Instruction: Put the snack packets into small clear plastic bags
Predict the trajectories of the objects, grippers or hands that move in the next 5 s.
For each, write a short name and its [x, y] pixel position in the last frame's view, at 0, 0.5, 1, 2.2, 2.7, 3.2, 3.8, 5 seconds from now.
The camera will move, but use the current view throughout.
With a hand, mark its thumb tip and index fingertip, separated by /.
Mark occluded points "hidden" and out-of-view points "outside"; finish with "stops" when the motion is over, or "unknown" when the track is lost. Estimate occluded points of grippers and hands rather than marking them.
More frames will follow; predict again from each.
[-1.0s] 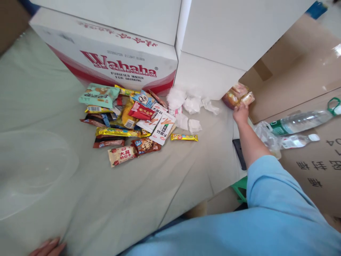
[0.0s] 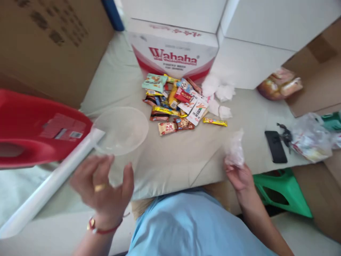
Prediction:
clear plastic bowl: [120, 132] [120, 132] [200, 129] [251, 97] stops
clear plastic wrap sheet: [234, 149] [141, 193] [143, 191] [185, 145] [186, 140] [184, 136] [188, 142] [177, 161]
left hand: [136, 167]/[124, 159] [142, 185]/[145, 185] [143, 188]/[139, 181] [183, 146]/[180, 148] [175, 138]/[171, 139] [169, 140]/[170, 137] [171, 139]/[171, 140] [176, 142]/[177, 143]
right hand: [231, 160]/[233, 158] [154, 172]/[148, 170] [209, 150]/[202, 147] [190, 143]/[191, 142] [206, 138]/[206, 139] [194, 145]/[195, 147] [200, 147]/[202, 144] [184, 146]/[178, 138]

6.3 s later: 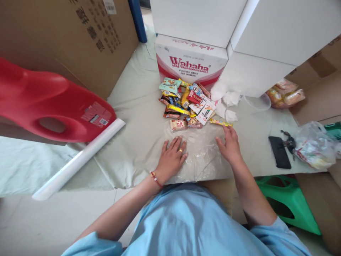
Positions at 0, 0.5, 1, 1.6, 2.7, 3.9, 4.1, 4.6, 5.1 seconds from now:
clear plastic wrap sheet: [200, 153] [193, 157] [191, 158] [191, 158] [191, 158] [181, 151] [191, 147] stops
yellow-orange snack packet: [185, 97] [185, 97] [192, 112] [201, 133] [187, 147] [185, 149] [190, 149] [193, 147] [193, 148]
left hand: [187, 155]/[189, 145] [179, 151]/[181, 139] [179, 153]/[180, 141] [179, 153]/[181, 141] [168, 153]/[171, 140] [163, 147]/[166, 141] [184, 154]/[191, 148] [187, 149]/[190, 145] [186, 149]/[187, 147]
right hand: [217, 138]/[222, 127] [218, 156]/[215, 148] [189, 106]/[181, 100] [196, 140]/[195, 133] [192, 162]/[187, 147] [191, 148]/[186, 145] [190, 147]/[187, 145] [192, 128]/[190, 127] [191, 140]/[187, 140]

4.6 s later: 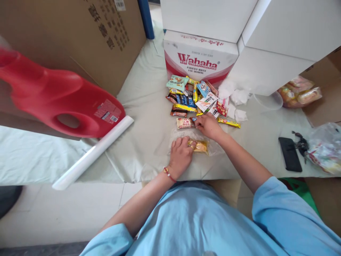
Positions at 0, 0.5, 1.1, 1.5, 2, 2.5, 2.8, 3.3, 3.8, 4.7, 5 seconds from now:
clear plastic wrap sheet: [198, 144] [197, 146] [199, 148] [199, 149] [204, 149] [192, 145] [193, 144] [282, 104] [272, 102] [255, 99] [255, 99]
clear plastic wrap sheet: [241, 115] [241, 115] [241, 115] [241, 115] [241, 115] [241, 115] [241, 115] [241, 115] [241, 115] [227, 132] [202, 133]
yellow-orange snack packet: [199, 146] [199, 147] [193, 147] [196, 148] [199, 147] [191, 145] [192, 144] [282, 104] [272, 102] [255, 99] [255, 99]
left hand: [193, 148]/[195, 144] [192, 147]/[193, 146] [184, 127]/[178, 122] [182, 145]/[182, 146] [197, 159]/[201, 146] [192, 164]/[198, 158] [167, 151]/[173, 152] [196, 133]/[200, 136] [197, 137]/[200, 139] [199, 132]/[199, 128] [204, 135]/[201, 136]
right hand: [198, 126]/[196, 126] [196, 139]/[192, 138] [195, 156]/[186, 152] [199, 162]/[190, 150] [218, 151]/[219, 147] [193, 140]/[192, 142] [186, 153]/[187, 142] [294, 101]/[289, 96] unknown

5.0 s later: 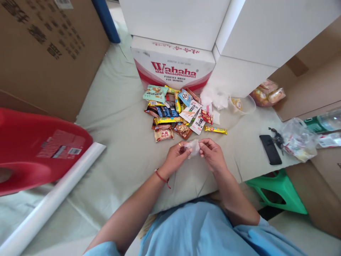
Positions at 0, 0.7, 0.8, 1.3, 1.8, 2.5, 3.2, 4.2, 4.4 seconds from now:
clear plastic wrap sheet: [192, 148] [200, 149] [198, 147] [196, 146] [191, 147] [195, 152] [185, 153] [198, 146] [197, 152]
left hand: [195, 150]/[191, 149] [193, 149]/[189, 148] [195, 152]/[190, 150] [195, 153]/[190, 151] [186, 142]/[181, 142] [186, 144]/[187, 138] [184, 142]/[181, 144] [180, 140]/[178, 139] [191, 150]/[187, 139]
right hand: [199, 143]/[199, 144] [211, 146]/[211, 146] [204, 147]/[203, 148] [194, 154]/[197, 149] [194, 155]/[197, 149] [201, 152]/[202, 153] [197, 162]/[189, 162] [208, 146]/[210, 144] [204, 149]/[206, 147]

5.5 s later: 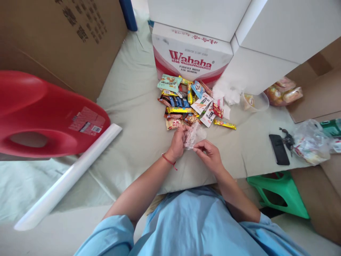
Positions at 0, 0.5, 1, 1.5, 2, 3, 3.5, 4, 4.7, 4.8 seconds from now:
clear plastic wrap sheet: [194, 136] [197, 139] [198, 144] [199, 141] [206, 139] [207, 144] [199, 143] [203, 155] [201, 155] [200, 155]
left hand: [180, 123]/[190, 131] [180, 124]/[194, 132] [195, 132]/[198, 134] [193, 127]/[190, 133] [184, 121]/[181, 128] [189, 123]/[184, 128] [202, 149]/[196, 152] [193, 155]/[185, 153] unknown
right hand: [194, 148]/[194, 149] [204, 137]/[205, 141] [201, 134]/[202, 137] [209, 136]/[210, 139] [232, 143]/[233, 144] [230, 148]/[229, 150] [212, 154]/[209, 156] [222, 149]/[220, 153] [208, 158]/[207, 150] [205, 154]/[202, 153]

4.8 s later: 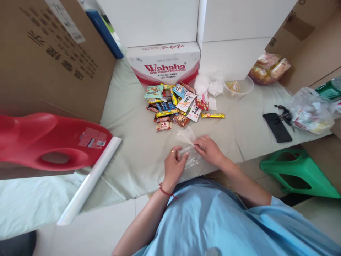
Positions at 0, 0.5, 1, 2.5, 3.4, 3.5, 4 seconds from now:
clear plastic wrap sheet: [189, 148] [196, 161] [195, 160] [195, 151] [196, 152] [200, 147] [199, 150]
left hand: [186, 152]/[181, 150] [171, 159]/[165, 153] [171, 143]/[173, 149] [177, 154]/[177, 141] [179, 155]/[174, 139] stops
right hand: [193, 146]/[191, 146] [204, 140]/[207, 143] [207, 145]/[206, 141] [214, 123]/[212, 121] [207, 140]/[204, 137] [186, 165]/[185, 157] [186, 192]/[188, 194]

